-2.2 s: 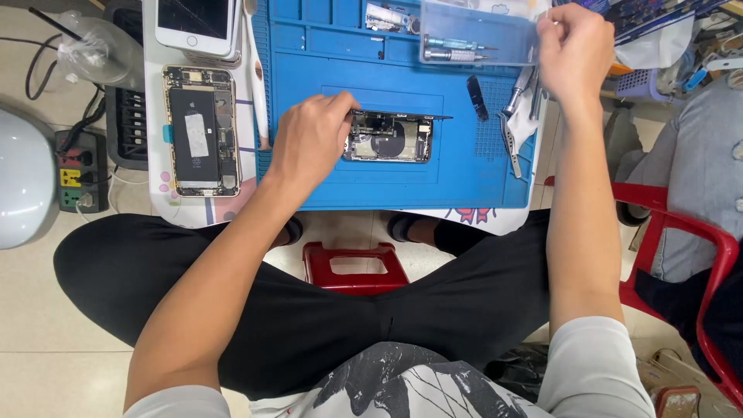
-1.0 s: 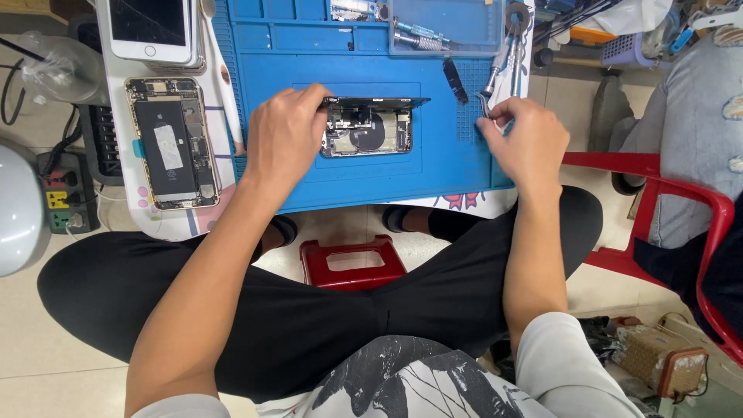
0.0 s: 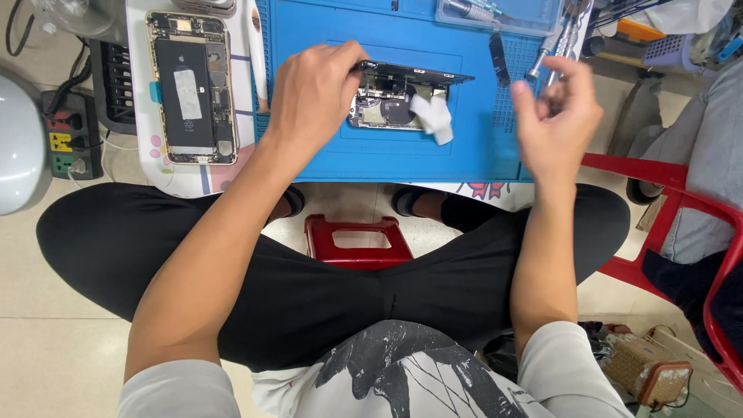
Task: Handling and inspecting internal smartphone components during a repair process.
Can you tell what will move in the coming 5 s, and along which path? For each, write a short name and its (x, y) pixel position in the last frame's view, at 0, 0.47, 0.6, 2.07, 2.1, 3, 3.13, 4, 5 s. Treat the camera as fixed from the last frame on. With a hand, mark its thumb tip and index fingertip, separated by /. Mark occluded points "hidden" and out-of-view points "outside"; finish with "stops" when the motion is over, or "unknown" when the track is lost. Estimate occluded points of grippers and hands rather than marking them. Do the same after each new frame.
curved metal tweezers: (550, 102) (559, 103) (560, 99) (388, 88) (388, 88) (385, 92) (385, 92) (383, 91) (406, 104)
small white wipe: (432, 116) (513, 87) (504, 96) stops
right hand: (520, 84)/(539, 68) (506, 104)/(521, 100) (508, 101)/(549, 65) (393, 92)/(386, 93) (394, 91)/(386, 93) (394, 93)/(385, 88) (395, 92)/(386, 88) (395, 90)/(386, 89) (409, 104)/(399, 99)

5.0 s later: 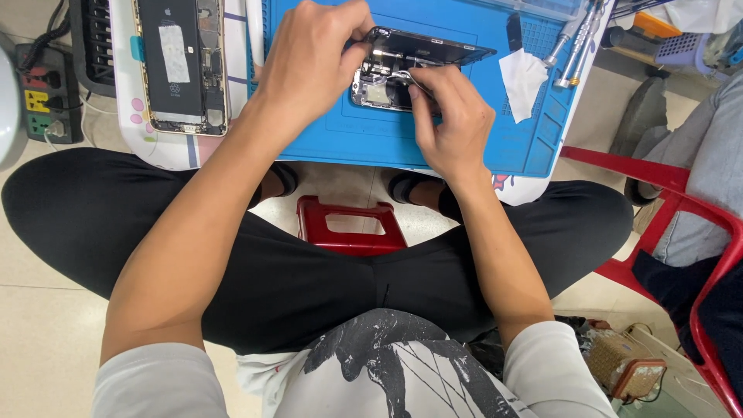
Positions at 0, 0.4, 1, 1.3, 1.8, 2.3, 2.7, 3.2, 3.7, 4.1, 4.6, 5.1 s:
curved metal tweezers: (416, 84) (411, 91) (398, 99) (403, 97) (408, 96) (408, 95) (410, 98) (410, 98) (415, 101) (413, 102) (413, 103) (393, 85)
left hand: (364, 44)/(361, 37) (365, 42)/(358, 39) (365, 40)/(361, 38) (364, 43)/(358, 40) (365, 43)/(358, 39) (364, 43)/(354, 40) (364, 44)/(354, 41) (363, 43)/(355, 40) (359, 49)/(351, 49) (360, 45)/(358, 44) (359, 45)/(351, 44) (362, 44)/(355, 35)
right hand: (421, 84)/(411, 77) (403, 88)/(404, 84) (391, 91)/(390, 84) (393, 86)/(387, 85) (397, 83)/(388, 90) (398, 83)/(389, 90) (397, 84)/(390, 89) (397, 87)/(389, 92) (402, 87)/(397, 85) (397, 85)/(390, 82) stops

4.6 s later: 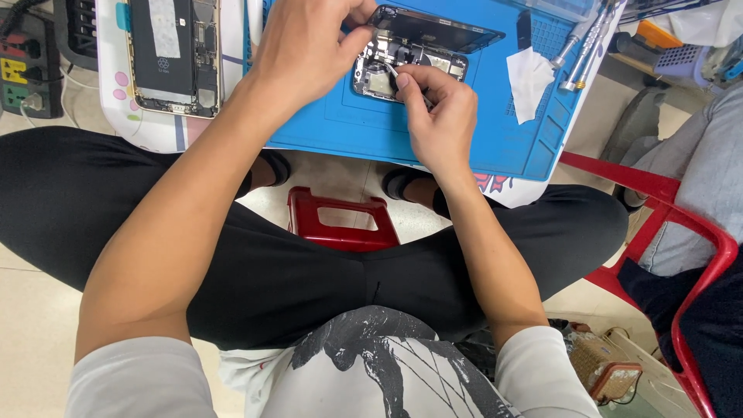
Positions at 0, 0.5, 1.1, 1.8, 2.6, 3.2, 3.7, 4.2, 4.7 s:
curved metal tweezers: (418, 95) (398, 75) (396, 73) (414, 97) (398, 86) (407, 89) (407, 92) (472, 77) (547, 69)
left hand: (365, 30)/(356, 28) (367, 29)/(361, 18) (368, 29)/(357, 20) (371, 24)/(361, 18) (370, 27)/(366, 12) (372, 27)/(365, 11) (371, 29)/(364, 13) (375, 28)/(369, 17) (374, 24)/(369, 17)
right hand: (403, 74)/(395, 75) (402, 70)/(394, 73) (404, 67)/(394, 73) (402, 88)/(402, 81) (392, 81)/(388, 75) (398, 77)/(390, 77) (397, 83)/(392, 78) (478, 76)/(469, 71) (523, 53)/(528, 33)

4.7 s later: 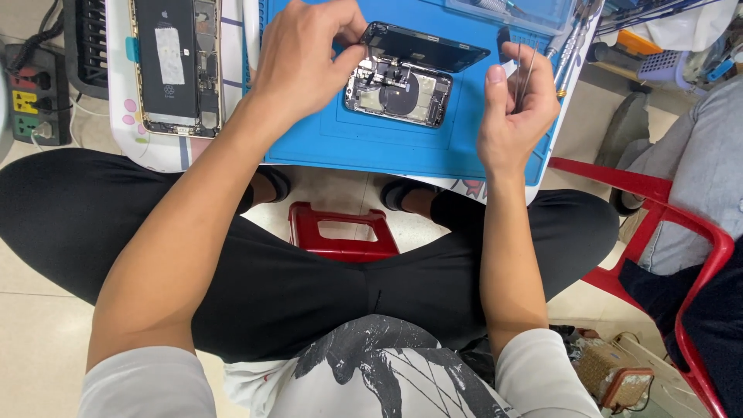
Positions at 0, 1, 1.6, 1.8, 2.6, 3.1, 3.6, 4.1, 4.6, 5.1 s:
black phone display assembly: (425, 48) (420, 57) (421, 57) (420, 57) (421, 53) (421, 53) (421, 50) (422, 49) (434, 32) (431, 43)
curved metal tweezers: (522, 81) (428, 91) (423, 102) (423, 102) (422, 101) (416, 109) (413, 114) (426, 111) (513, 86) (497, 88)
left hand: (361, 48)/(357, 41) (360, 54)/(359, 47) (359, 50)/(359, 45) (360, 51)/(357, 46) (361, 51)/(357, 43) (360, 51)/(357, 42) (360, 48)/(356, 42) (362, 50)/(358, 42) (376, 50)/(351, 44) (388, 29)/(402, 7)
right hand: (499, 68)/(503, 50) (434, 93)/(423, 83) (420, 97)/(419, 101) (419, 97)/(420, 101) (419, 97)/(419, 99) (426, 102)/(419, 102) (433, 109)/(418, 108) (431, 107)/(428, 109) (497, 63)/(504, 39) (465, 81)/(471, 90)

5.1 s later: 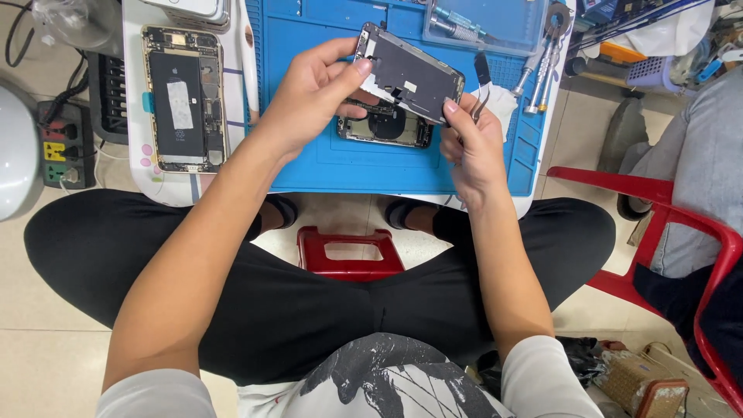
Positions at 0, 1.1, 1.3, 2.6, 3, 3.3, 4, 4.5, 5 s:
black phone display assembly: (409, 74) (307, 71) (300, 79) (316, 83) stops
curved metal tweezers: (479, 107) (439, 118) (437, 118) (460, 134) (468, 151) stops
bunch of silver precision screwdrivers: (537, 75) (537, 75) (537, 75) (537, 75) (537, 75) (537, 75) (546, 68) (584, 45) (588, 17)
left hand: (367, 66)/(380, 46) (287, 63)/outside (279, 69)/(275, 9) (298, 54)/outside (326, 54)/(317, 25) (322, 28)/(315, 13) (329, 43)/(324, 23) (338, 54)/(333, 32) (337, 57)/(332, 34)
right hand: (445, 104)/(452, 111) (396, 150)/(427, 94) (398, 150)/(426, 92) (456, 139)/(460, 132) (568, 50)/(567, 59) (564, 49)/(555, 74) (532, 57)/(549, 74) (571, 55)/(564, 55) (558, 25)/(570, 31)

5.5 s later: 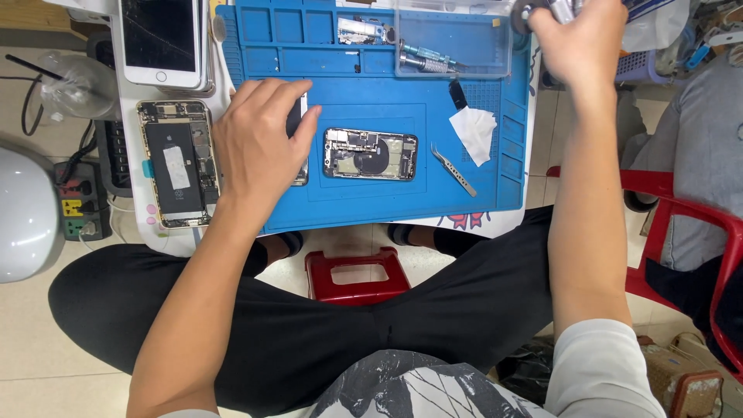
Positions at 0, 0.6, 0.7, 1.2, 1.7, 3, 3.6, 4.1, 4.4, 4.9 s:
clear plastic tool box: (453, 43) (453, 43) (453, 43) (481, 40) (479, 43) (461, 46) stops
bunch of silver precision screwdrivers: (562, 10) (479, 2) (510, 9) (550, 21) (541, 36) (454, 43) (450, 46) (455, 42) (458, 40) (469, 43)
dark ring magnet: (528, 15) (425, 29) stops
left hand: (316, 106)/(307, 84) (318, 113)/(309, 92) (321, 113)/(312, 93) (323, 117)/(316, 98) (329, 118)/(321, 100) (332, 125)/(326, 105) stops
right hand: (537, 12)/(553, 5) (458, 10)/(470, 27) (494, 12)/(503, 24) (537, 27)/(552, 51) (524, 31)/(539, 44) (462, 25)/(458, 22) (451, 16)/(455, 15) (471, 49)/(478, 50) (474, 43)/(478, 40) (485, 49)/(491, 42)

